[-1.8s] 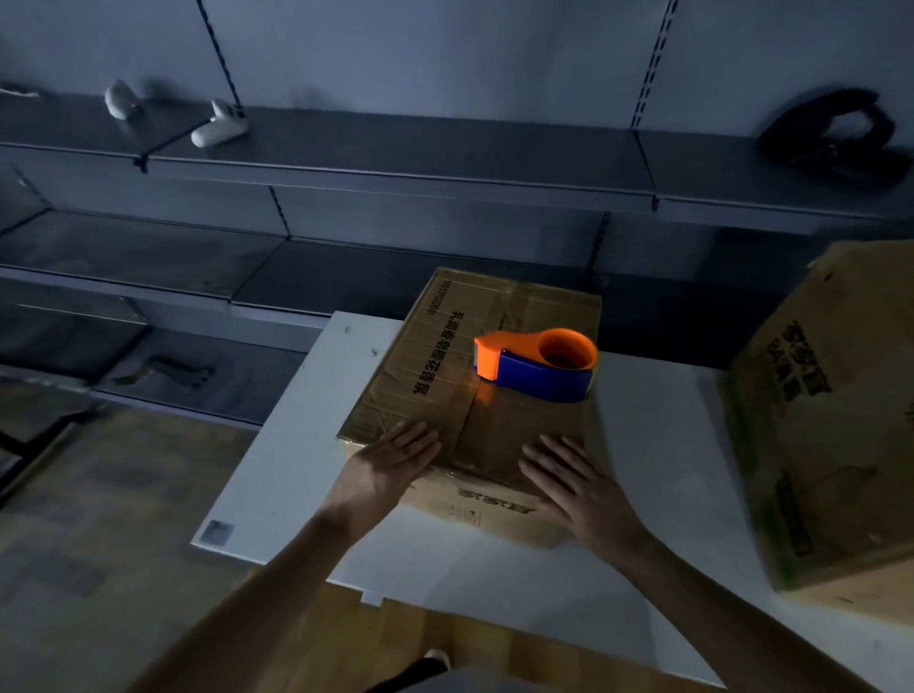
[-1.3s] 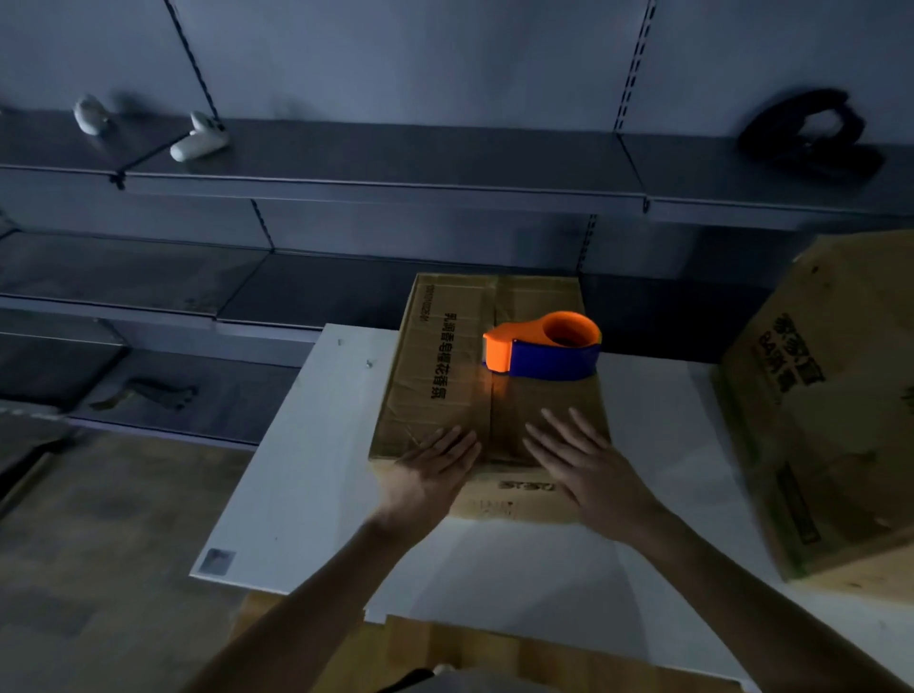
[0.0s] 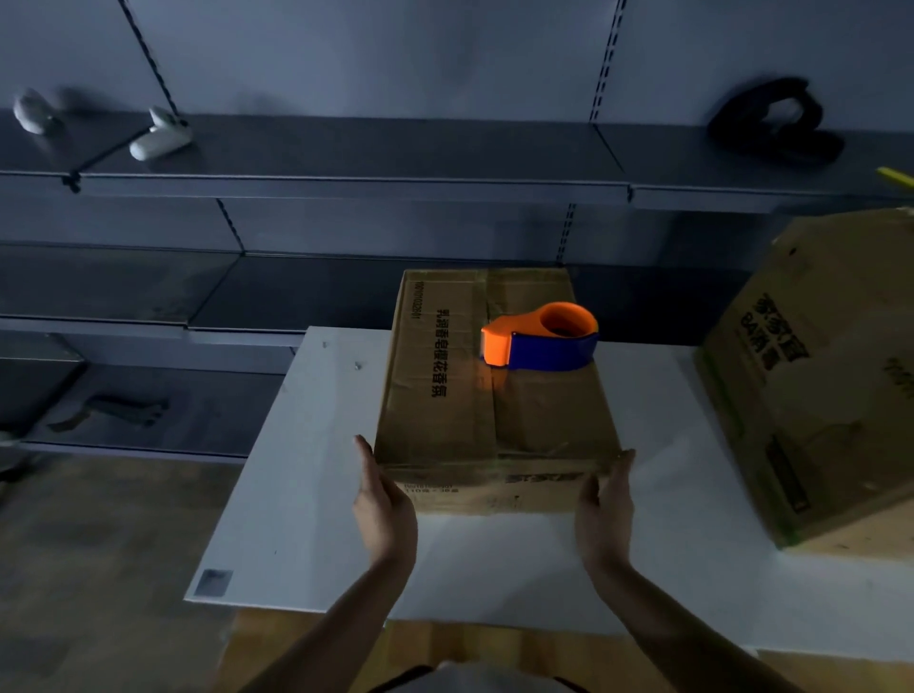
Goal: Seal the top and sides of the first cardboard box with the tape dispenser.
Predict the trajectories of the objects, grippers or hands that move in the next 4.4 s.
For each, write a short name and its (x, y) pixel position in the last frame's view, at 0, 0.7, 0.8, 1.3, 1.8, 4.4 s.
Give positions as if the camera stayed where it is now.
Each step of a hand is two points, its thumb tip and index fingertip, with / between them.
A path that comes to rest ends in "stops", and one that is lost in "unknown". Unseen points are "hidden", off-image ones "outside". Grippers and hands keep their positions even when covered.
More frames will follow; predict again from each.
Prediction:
orange and blue tape dispenser: (540, 339) (540, 339) (540, 339) (540, 339) (540, 339) (552, 318)
left hand: (380, 475)/(355, 438) (382, 471)/(368, 424) (371, 475)/(369, 422) (387, 456)/(393, 445) (388, 455)/(386, 440) (404, 373)/(416, 408)
right hand: (592, 477)/(632, 441) (613, 469)/(607, 456) (623, 467)/(623, 454) (620, 455)/(612, 423) (603, 454)/(605, 434) (544, 348)/(571, 341)

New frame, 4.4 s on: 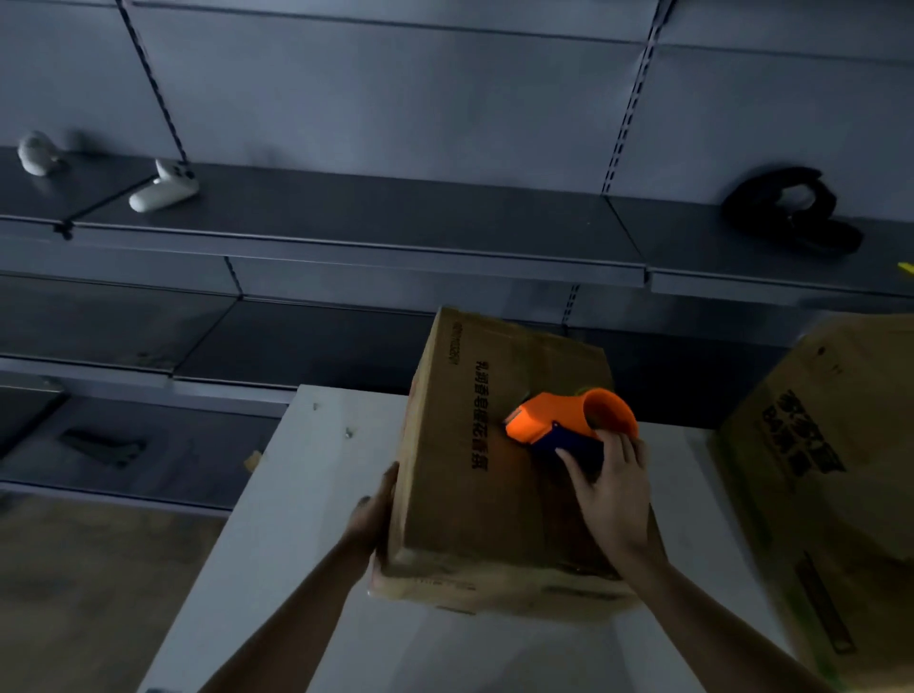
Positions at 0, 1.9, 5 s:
small cardboard box with red stripe: (510, 464) (486, 470) (443, 477)
orange and blue tape dispenser: (571, 427) (593, 541) (631, 522)
left hand: (401, 462)/(411, 500) (427, 431)/(404, 427) (397, 425)/(326, 393)
right hand: (557, 448)/(586, 437) (580, 479)/(581, 495) (448, 634)/(437, 527)

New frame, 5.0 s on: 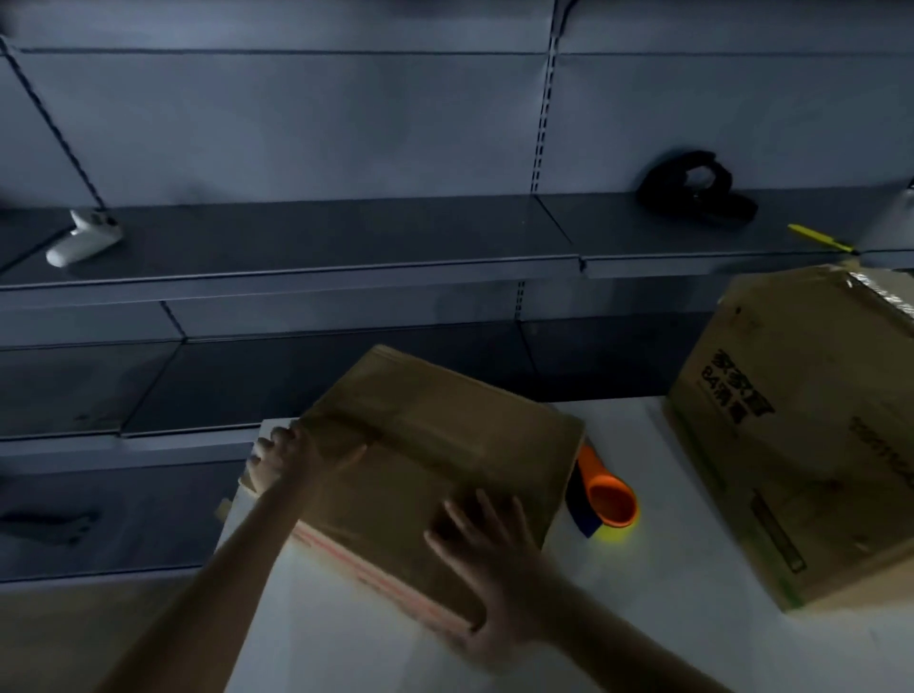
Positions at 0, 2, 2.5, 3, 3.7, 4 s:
small cardboard box with red stripe: (421, 486) (468, 511) stops
orange and blue tape dispenser: (600, 493) (606, 489) (654, 402) (528, 453) (424, 476) (400, 480)
left hand: (368, 444)/(292, 424) (514, 499)/(477, 479) (506, 458)/(511, 453) (418, 410)/(437, 424) (348, 456)/(360, 464) (332, 451)/(343, 464)
right hand: (448, 635)/(423, 534) (599, 466)/(599, 483) (646, 378)/(638, 396) (520, 404)/(520, 446) (429, 442)/(442, 473) (409, 429)/(442, 471)

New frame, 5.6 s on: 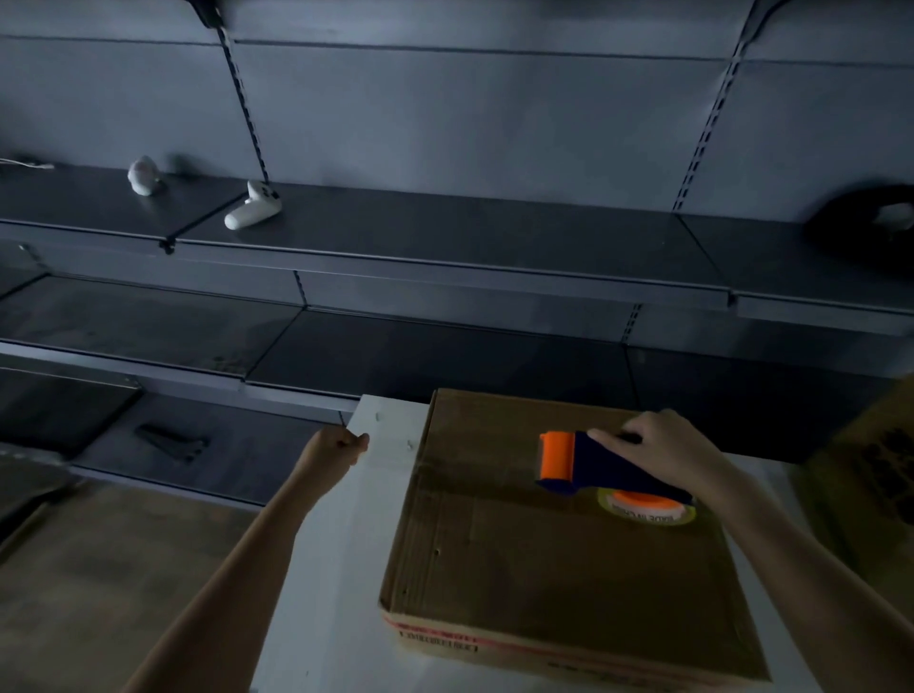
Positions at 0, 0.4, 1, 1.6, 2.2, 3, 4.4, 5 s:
small cardboard box with red stripe: (564, 540) (564, 540) (564, 540) (564, 540) (564, 540) (584, 547) (627, 574) (765, 618)
orange and blue tape dispenser: (614, 473) (624, 479) (623, 480) (626, 481) (621, 481) (635, 486) (642, 498) (748, 518)
left hand: (365, 441)/(356, 464) (379, 443)/(375, 457) unknown
right hand: (587, 432)/(630, 463) (597, 438)/(645, 467) (593, 437)/(642, 465) (595, 435)/(638, 464) (588, 438)/(646, 457) (600, 449)/(656, 464) (602, 458)/(664, 472) (706, 476)/(771, 501)

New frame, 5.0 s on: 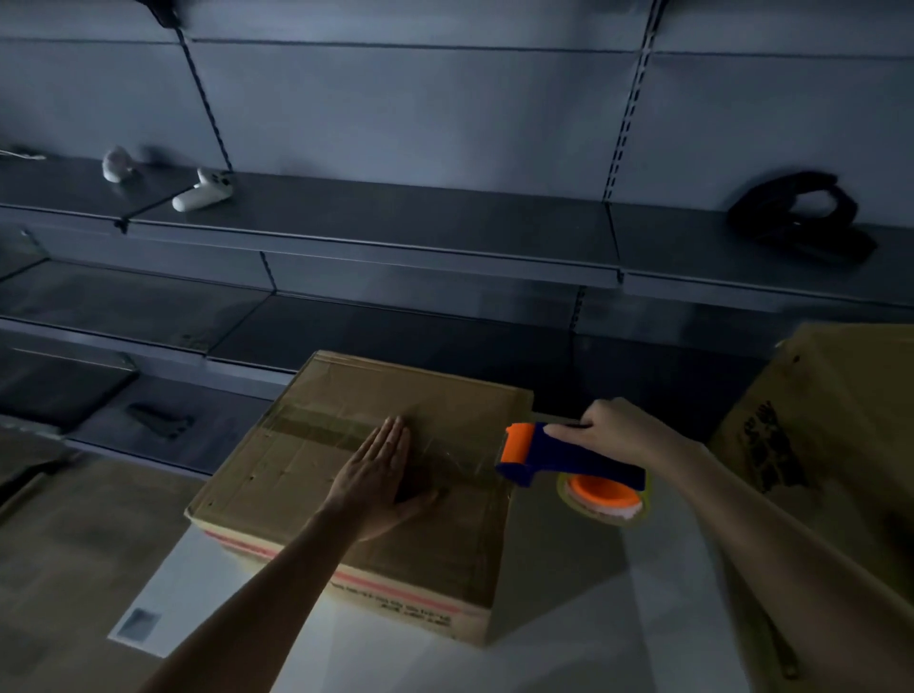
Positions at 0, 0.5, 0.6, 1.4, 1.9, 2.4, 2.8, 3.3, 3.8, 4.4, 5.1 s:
orange and blue tape dispenser: (574, 466) (588, 470) (575, 463) (581, 485) (557, 502) (583, 534) (596, 526) (613, 532) (625, 544) (545, 462) (300, 396)
left hand: (433, 496)/(409, 415) (497, 501)/(449, 476) (486, 502)/(438, 472) (441, 491)/(403, 457) (444, 500)/(420, 420) (484, 447)/(435, 412) (478, 447)/(445, 410) (474, 484)/(453, 439) (466, 468)/(453, 424) (437, 463)/(423, 427) (241, 425)/(251, 414)
right hand: (543, 428)/(596, 451) (539, 423)/(594, 448) (527, 416)/(581, 440) (536, 445)/(594, 464) (515, 453)/(557, 481) (560, 493)/(592, 523) (568, 480)/(599, 514) (584, 473)/(615, 510) (589, 479)/(622, 518) (538, 433)/(554, 474) (393, 438)/(408, 420)

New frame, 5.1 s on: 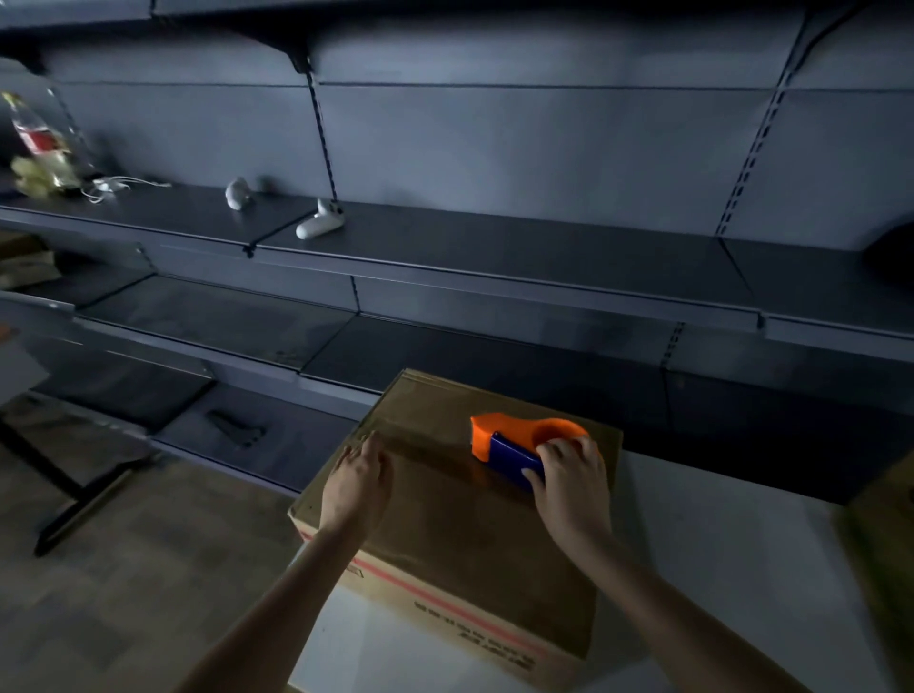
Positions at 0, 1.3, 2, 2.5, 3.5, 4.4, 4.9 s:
small cardboard box with red stripe: (457, 514) (580, 528) (570, 524) (607, 522) stops
orange and blue tape dispenser: (526, 446) (614, 422) (614, 422) (614, 422) (632, 420) outside outside
left hand: (380, 453)/(384, 442) (498, 533)/(445, 482) (496, 477)/(469, 449) (528, 531)/(503, 490) (558, 482)/(540, 430) (628, 488)/(634, 496) (580, 493)/(581, 537)
right hand: (528, 478)/(541, 459) (609, 533)/(620, 480) (558, 639)/(541, 522) (609, 468)/(622, 468) (619, 425)/(591, 400) (723, 548)/(736, 540) (672, 585)/(657, 539)

